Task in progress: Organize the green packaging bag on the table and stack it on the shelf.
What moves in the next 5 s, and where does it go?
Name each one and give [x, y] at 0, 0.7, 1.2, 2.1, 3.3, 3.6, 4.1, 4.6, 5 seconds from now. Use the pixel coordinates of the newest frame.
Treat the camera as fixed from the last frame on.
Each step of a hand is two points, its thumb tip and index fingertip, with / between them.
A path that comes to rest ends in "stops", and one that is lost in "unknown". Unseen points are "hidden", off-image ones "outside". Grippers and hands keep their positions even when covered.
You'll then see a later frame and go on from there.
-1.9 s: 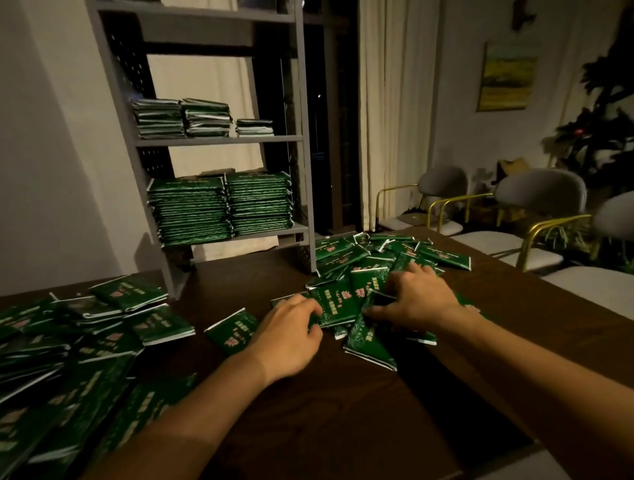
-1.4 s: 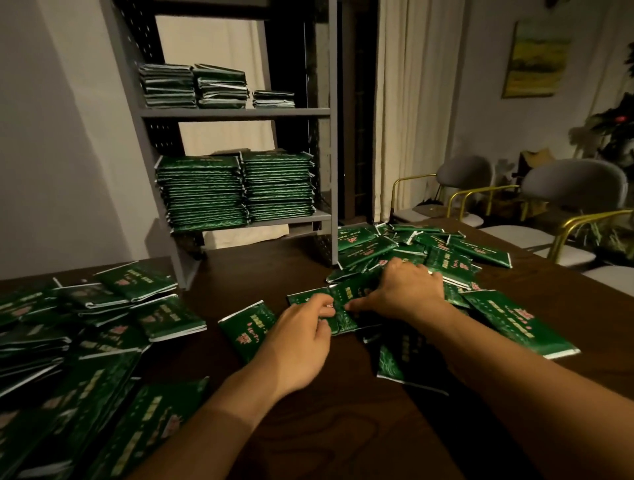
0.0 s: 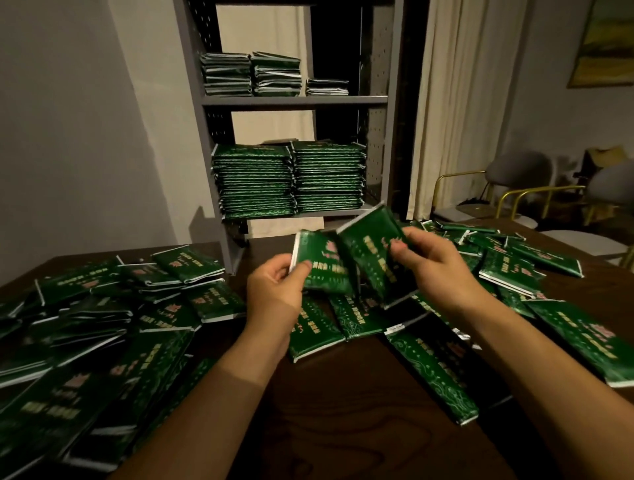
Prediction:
stack of green packets: [347, 259] [331, 258] [278, 263] [330, 287] [329, 256] [329, 297] [326, 294] [313, 201] [324, 117]
left hand: [310, 261]/[310, 257] [322, 253]/[317, 245] [266, 268]/[263, 259] [282, 276]/[295, 267] [315, 282]/[307, 255] [300, 306]/[298, 273] [299, 305]/[298, 268] [288, 219]/[280, 179] [301, 135]/[296, 104]
right hand: [393, 242]/[378, 245] [351, 256]/[351, 239] [305, 335]/[326, 294] [356, 296]/[357, 268] [323, 276]/[336, 288] [344, 313]/[337, 278] [349, 301]/[342, 253] [342, 201]/[346, 173] [362, 104]/[360, 62]

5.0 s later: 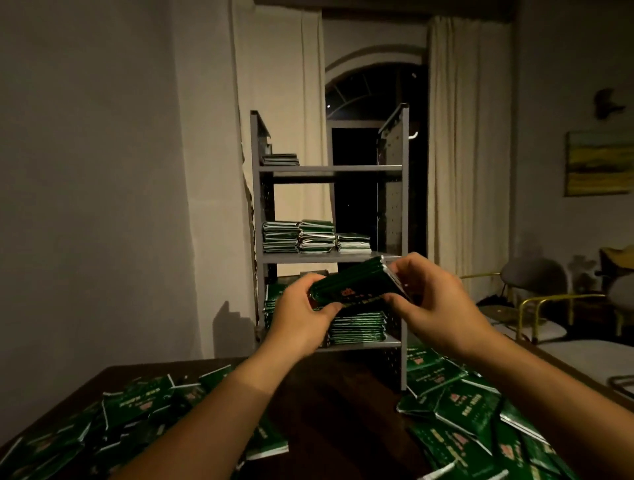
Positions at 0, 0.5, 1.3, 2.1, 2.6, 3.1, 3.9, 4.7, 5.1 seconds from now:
stack of green packets: [355, 285] [388, 217] [348, 223] [350, 228] stops
stack of green packets: hidden hidden hidden hidden hidden hidden outside [259, 447] [252, 425]
left hand: [340, 305]/[336, 281] [333, 251]/[334, 242] [348, 245]/[345, 247] [346, 249]/[344, 253] [332, 290]/[337, 286] [251, 404]/[273, 401] outside/[170, 464] [250, 457]/[245, 432] [216, 427]/[226, 414]
right hand: [385, 297]/[383, 277] [396, 235]/[396, 211] [361, 233]/[352, 213] [363, 226]/[357, 218] [360, 284]/[359, 281] [300, 422]/[309, 421] outside/[216, 463] [273, 430]/[273, 435] [297, 427]/[295, 415]

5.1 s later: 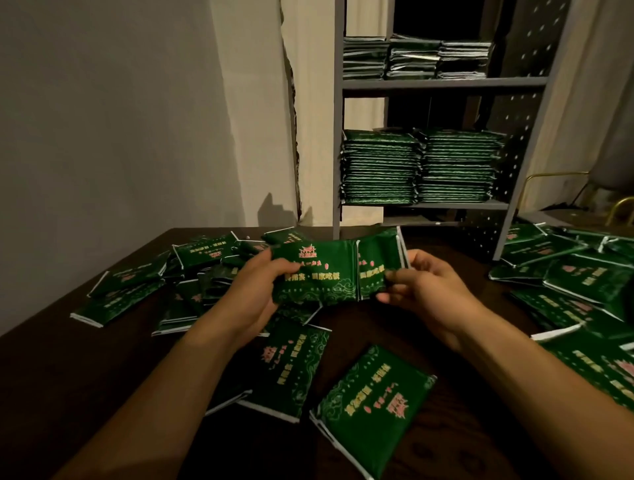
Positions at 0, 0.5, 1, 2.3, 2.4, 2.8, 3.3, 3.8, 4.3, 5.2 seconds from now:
stack of green packets: [335, 270] [291, 256] [309, 267] [389, 280] [388, 279] [397, 272] [399, 302] [393, 277] [410, 220] [410, 114]
left hand: [297, 268]/[306, 257] [279, 257]/[281, 247] [299, 266]/[296, 253] [356, 261]/[363, 251] [349, 256]/[352, 246] [394, 282]/[377, 254] [377, 320]/[379, 278] [377, 295]/[375, 265] [392, 208]/[396, 207] [391, 74]/[380, 101]
right hand: [386, 277]/[385, 264] [347, 377]/[325, 329] [330, 388]/[333, 348] [437, 268]/[440, 273] [440, 265]/[437, 266] [401, 295]/[412, 286] [418, 331]/[408, 272] [424, 293]/[419, 265] [450, 224]/[465, 199] [465, 138]/[460, 84]

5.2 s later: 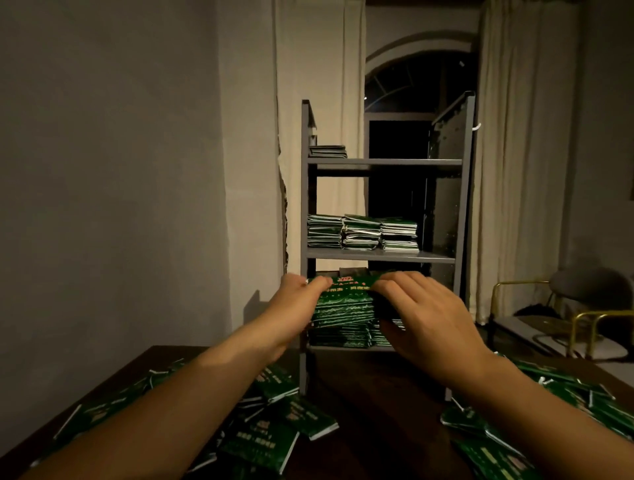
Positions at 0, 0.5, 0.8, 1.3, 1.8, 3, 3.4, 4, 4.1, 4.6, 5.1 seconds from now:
stack of green packets: [347, 300] [348, 244] [342, 243] stops
stack of green packets: hidden hidden hidden hidden hidden hidden [542, 442] [534, 456] [532, 465] [454, 479] [396, 455]
left hand: [330, 277]/[326, 287] [334, 256]/[337, 233] [328, 254]/[328, 233] [328, 253]/[323, 239] [315, 268]/[332, 267] outside/[524, 452] [550, 467]/[521, 409] outside/[522, 437] outside/[519, 446] outside/[438, 456] [399, 471]/[367, 431]
right hand: [384, 323]/[376, 289] [372, 266]/[371, 241] [359, 256]/[357, 231] [353, 249]/[359, 236] [393, 255]/[389, 259] outside/[571, 449] outside/[573, 415] outside/[555, 448] outside/[550, 458] outside/[461, 461] outside/[403, 412]

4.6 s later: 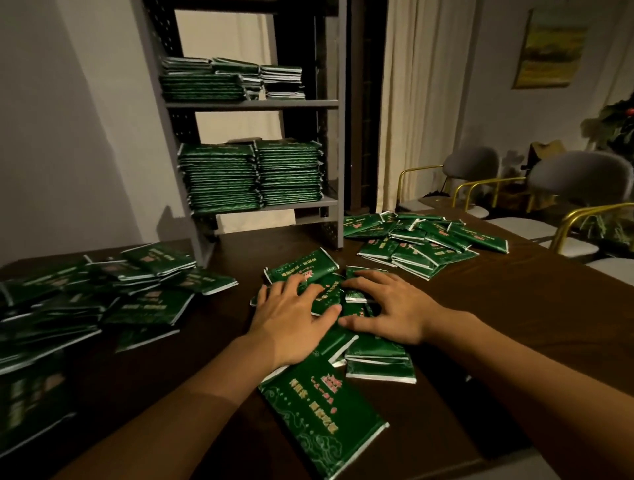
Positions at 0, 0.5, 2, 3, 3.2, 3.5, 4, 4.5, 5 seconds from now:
stack of green packets: [332, 292] [285, 289] [269, 264] [264, 263] [260, 249] [232, 251] [201, 242] [230, 252] [257, 268]
loose pile of green packets: [369, 348] [310, 339] [275, 321] stops
left hand: [338, 301]/[323, 283] [286, 298]/[261, 279] [255, 265]/[252, 255] [264, 265]/[248, 242] [244, 256]/[236, 242] [215, 254]/[205, 248] [191, 239]/[174, 239] [215, 257]/[211, 253] [248, 262]/[253, 258]
right hand: [341, 319]/[340, 280] [293, 308]/[292, 256] [295, 249]/[292, 249] [284, 253]/[277, 243] [270, 253]/[277, 248] [247, 377]/[247, 299] [263, 318]/[252, 267] [300, 258]/[290, 222] [287, 266]/[270, 238]

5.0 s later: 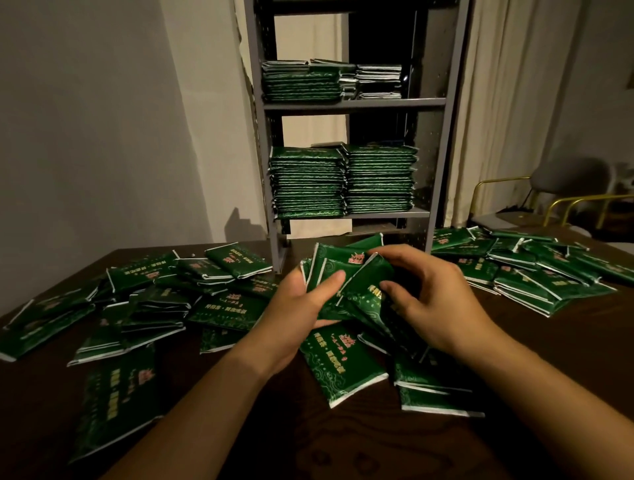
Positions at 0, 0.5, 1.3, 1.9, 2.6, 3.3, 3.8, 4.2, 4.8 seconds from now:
stack of green packets: [349, 282] [350, 280] [344, 296] [341, 307] [364, 195] [383, 95] [403, 57] [397, 70] [394, 71]
left hand: [340, 274]/[344, 270] [337, 265]/[331, 263] [327, 288]/[322, 262] [331, 277]/[320, 265] [346, 193]/[341, 185] [369, 97]/[356, 109] [369, 57]/[367, 32] [373, 94]/[381, 67] [378, 94]/[377, 68]
right hand: [383, 283]/[368, 250] [385, 279]/[396, 259] [351, 311]/[356, 270] [366, 314]/[358, 271] [389, 209]/[400, 171] [399, 163]/[409, 79] [436, 99]/[431, 55] [413, 103]/[417, 60] [407, 87]/[411, 94]

